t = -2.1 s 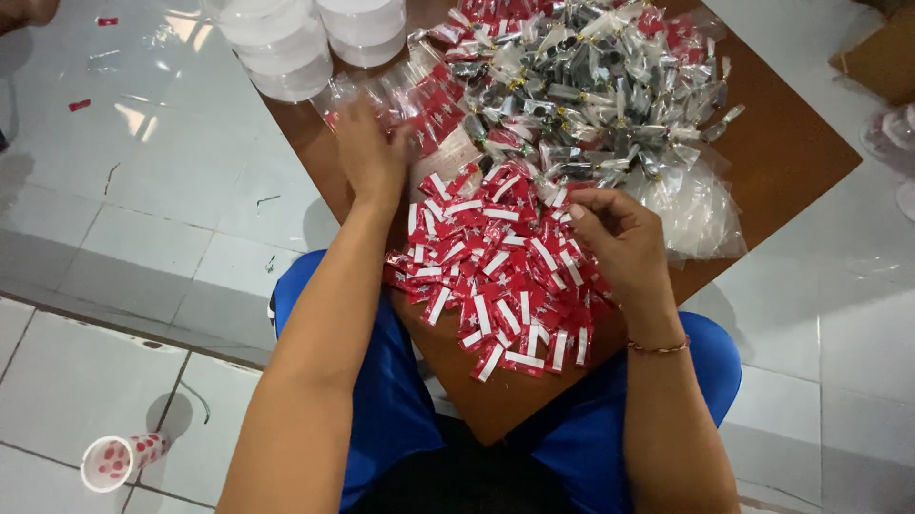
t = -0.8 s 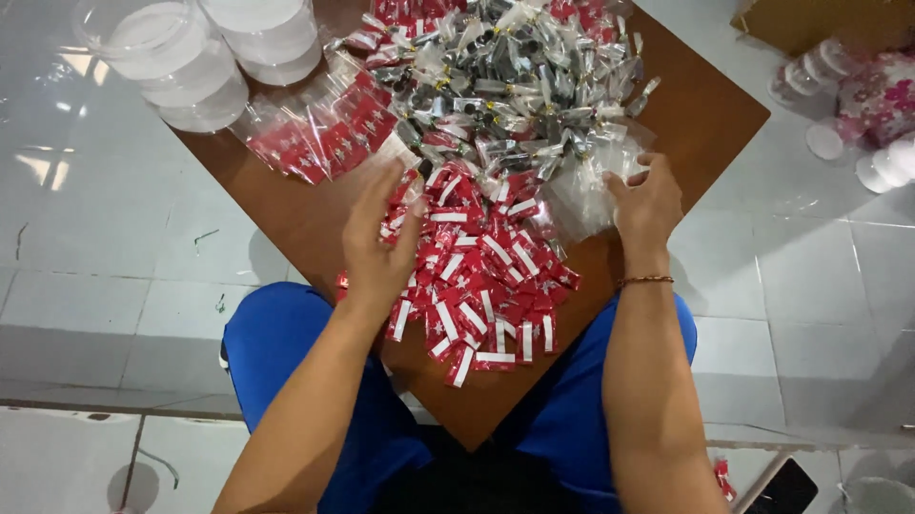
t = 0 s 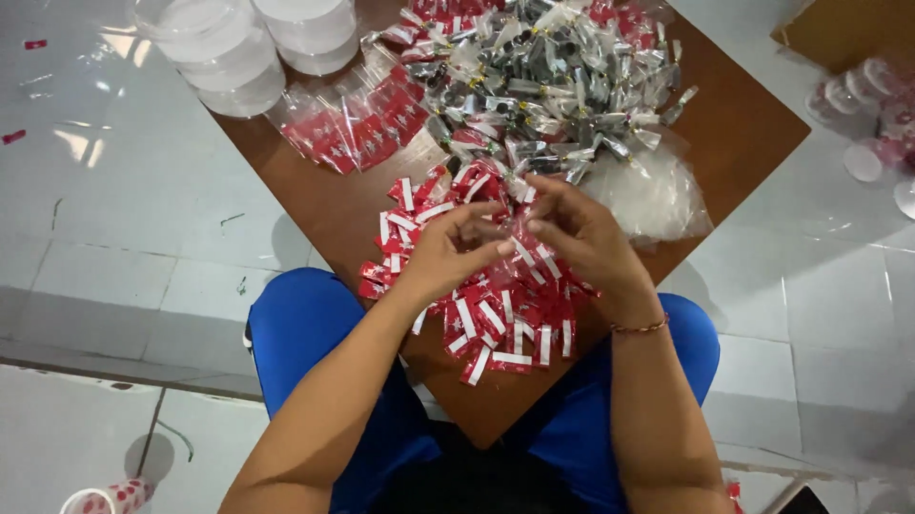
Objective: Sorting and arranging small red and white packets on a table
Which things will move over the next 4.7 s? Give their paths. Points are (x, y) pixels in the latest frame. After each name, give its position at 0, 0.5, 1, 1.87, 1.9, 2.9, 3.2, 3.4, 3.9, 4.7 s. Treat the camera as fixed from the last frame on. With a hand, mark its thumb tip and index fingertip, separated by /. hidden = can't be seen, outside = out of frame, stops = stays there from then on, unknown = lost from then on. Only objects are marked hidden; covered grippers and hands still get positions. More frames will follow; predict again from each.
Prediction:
clear plastic bag: (520, 231) (502, 239) (497, 235) (492, 221) (494, 222) (498, 241) (493, 239) (484, 235) (498, 232) (483, 207)
left hand: (511, 258)/(500, 207) (493, 231)/(491, 215) (491, 216)/(502, 228) (480, 213)/(495, 250) (485, 214)/(499, 252) (489, 219)/(488, 226) (478, 213)/(488, 231) (479, 219)/(489, 238) (474, 208)/(493, 205) (464, 214)/(468, 194)
right hand: (532, 225)/(528, 178) (511, 233)/(505, 218) (508, 212)/(506, 218) (494, 222)/(496, 225) (500, 214)/(501, 218) (510, 211)/(507, 221) (503, 210)/(499, 222) (473, 245)/(481, 250) (526, 208)/(525, 224) (512, 270)/(521, 233)

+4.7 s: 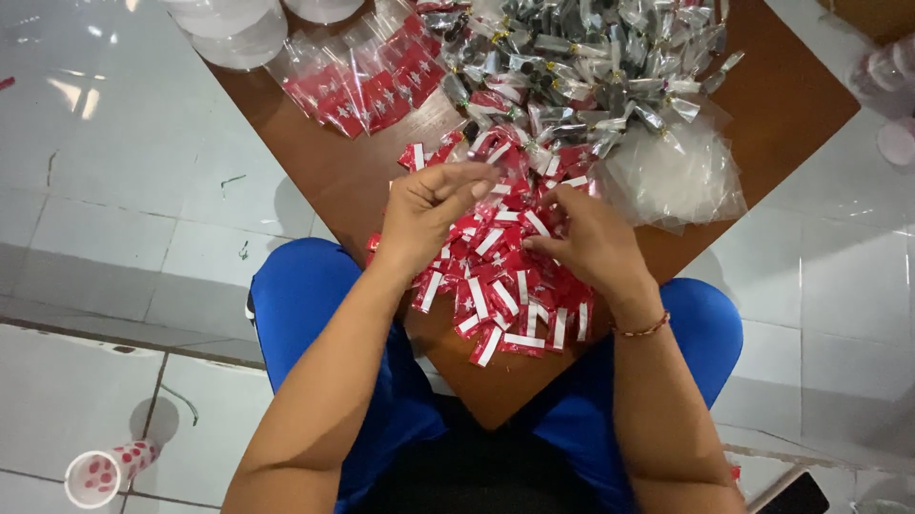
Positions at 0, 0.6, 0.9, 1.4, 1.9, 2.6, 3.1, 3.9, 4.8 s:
clear plastic bag: (508, 178) (512, 187) (519, 190) (521, 189) (516, 204) (527, 195) (539, 180) (494, 157) (519, 174)
small red and white packet: (555, 226) (571, 163) (535, 189) (521, 191) (507, 206) (513, 211) (517, 208) (477, 177) hidden
small red and white packet: hidden hidden hidden hidden hidden hidden hidden (568, 227) (578, 163)
left hand: (486, 185)/(491, 163) (505, 195)/(511, 172) (500, 195)/(508, 175) (499, 197)/(513, 178) (504, 209)/(521, 191) (515, 216)/(519, 196) (511, 204)/(514, 185) (475, 171)/(472, 157) (492, 189)/(492, 171)
right hand: (531, 247)/(542, 207) (599, 178)/(586, 162) (562, 189)/(557, 172) (552, 193)/(545, 187) (517, 227)/(521, 205) (537, 208)/(529, 214) (549, 192)/(527, 196) (558, 247)/(565, 216) (601, 175)/(590, 146)

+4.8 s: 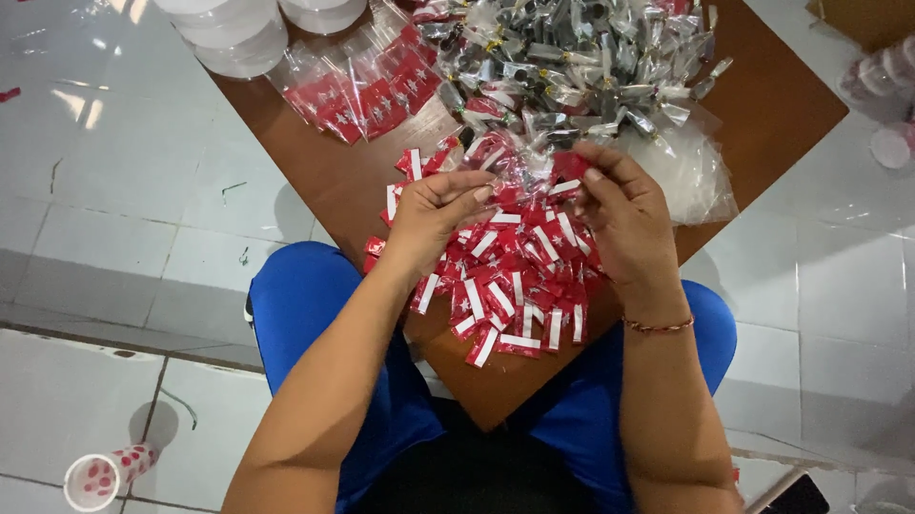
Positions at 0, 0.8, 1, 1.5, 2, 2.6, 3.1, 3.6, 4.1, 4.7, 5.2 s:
clear plastic bag: (512, 177) (525, 185) (531, 194) (528, 197) (528, 200) (530, 203) (528, 206) (530, 210) (534, 218) stops
small red and white packet: (569, 166) (535, 192) (529, 204) (516, 206) (514, 210) (514, 214) (517, 216) (515, 220) stops
left hand: (485, 192)/(485, 174) (495, 204)/(497, 184) (502, 211)/(506, 190) (508, 218)/(511, 200) (517, 220)/(517, 204) (516, 218)/(515, 203) (513, 221)/(515, 202) (518, 229)/(520, 206) (526, 241)/(526, 218) (528, 249)/(531, 226) (528, 236)/(534, 215)
right hand: (591, 177)/(580, 149) (565, 188)/(567, 173) (554, 198)/(569, 177) (532, 210)/(565, 174) (532, 213)/(557, 176) (531, 218)/(580, 170) (535, 222)/(542, 182) (534, 230)/(543, 188) (531, 231)/(532, 211) (527, 237)/(531, 213) (523, 235)/(529, 209)

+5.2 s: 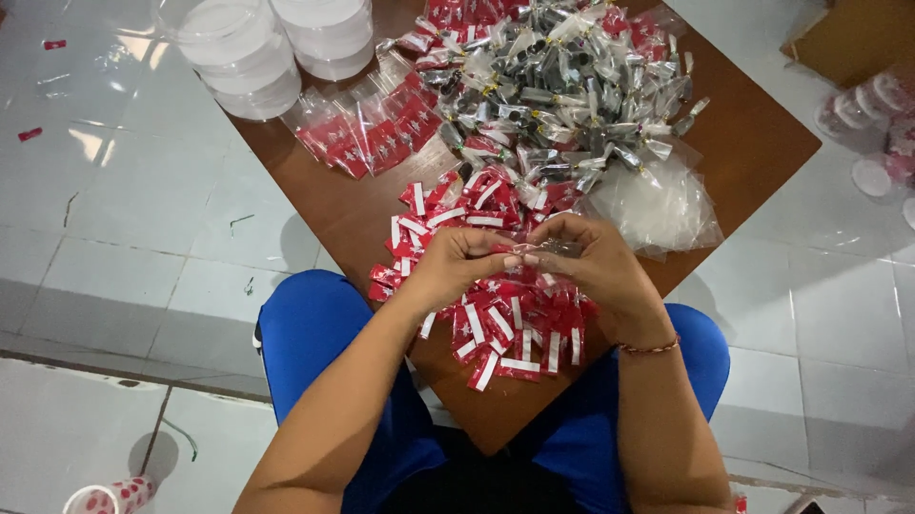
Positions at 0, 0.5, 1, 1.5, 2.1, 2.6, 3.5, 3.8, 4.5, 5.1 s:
clear plastic bag: (529, 250) (500, 208) (484, 192) (485, 193) (496, 198) (502, 204) (517, 225) (521, 228) (523, 238) (521, 244)
small red and white packet: (512, 256) (488, 223) hidden hidden hidden hidden hidden hidden hidden hidden
small red and white packet: hidden hidden (552, 236) (567, 213) (568, 189) (560, 194) (537, 221) (530, 225) (522, 233) (519, 240)
left hand: (525, 263)/(529, 244) (480, 219)/(479, 201) (456, 206)/(447, 211) (460, 204)/(453, 199) (473, 210)/(467, 198) (480, 213)/(473, 211) (494, 230)/(492, 215) (492, 243)/(490, 227) (502, 254)/(503, 236) (511, 258)/(514, 238)
right hand: (519, 263)/(525, 239) (564, 230)/(568, 214) (542, 251)/(543, 237) (571, 214)/(557, 215) (602, 186)/(578, 180) (571, 204)/(575, 189) (555, 215)/(553, 205) (548, 225)/(553, 210) (540, 238)/(552, 215) (531, 238)/(527, 220)

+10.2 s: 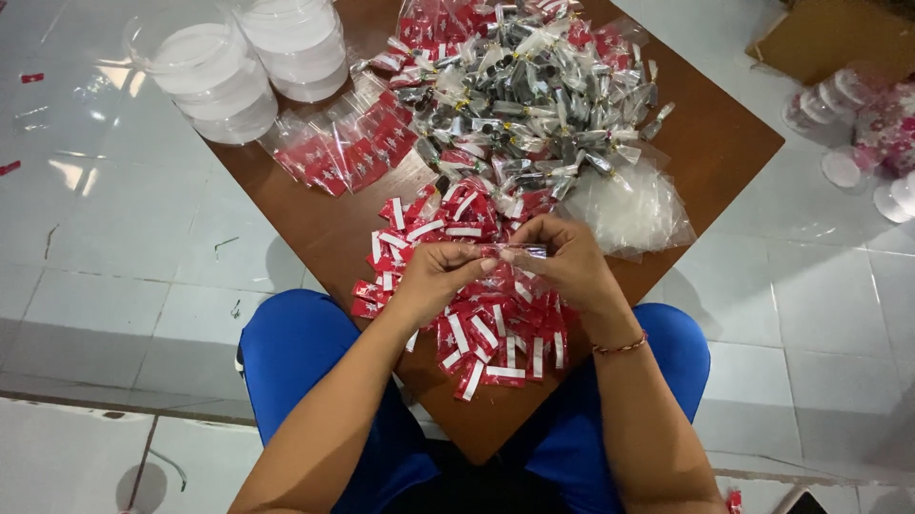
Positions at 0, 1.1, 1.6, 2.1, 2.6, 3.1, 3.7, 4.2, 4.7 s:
clear plastic bag: (508, 254) (503, 258) (510, 258) (504, 254) (510, 261) (505, 263) (506, 263) (493, 224) (501, 223)
left hand: (492, 263)/(494, 251) (490, 263)/(491, 256) (494, 256)/(499, 250) (498, 265)/(499, 242) (498, 271)/(499, 261) (496, 274)/(496, 261) (499, 274)/(502, 256) (476, 239)/(472, 224) (486, 249)/(481, 232)
right hand: (502, 255)/(507, 237) (513, 249)/(507, 240) (504, 267)/(502, 242) (513, 251)/(512, 238) (504, 259)/(509, 245) (517, 264)/(513, 250) (515, 259)/(510, 246) (561, 203)/(523, 204) (518, 225)/(512, 220)

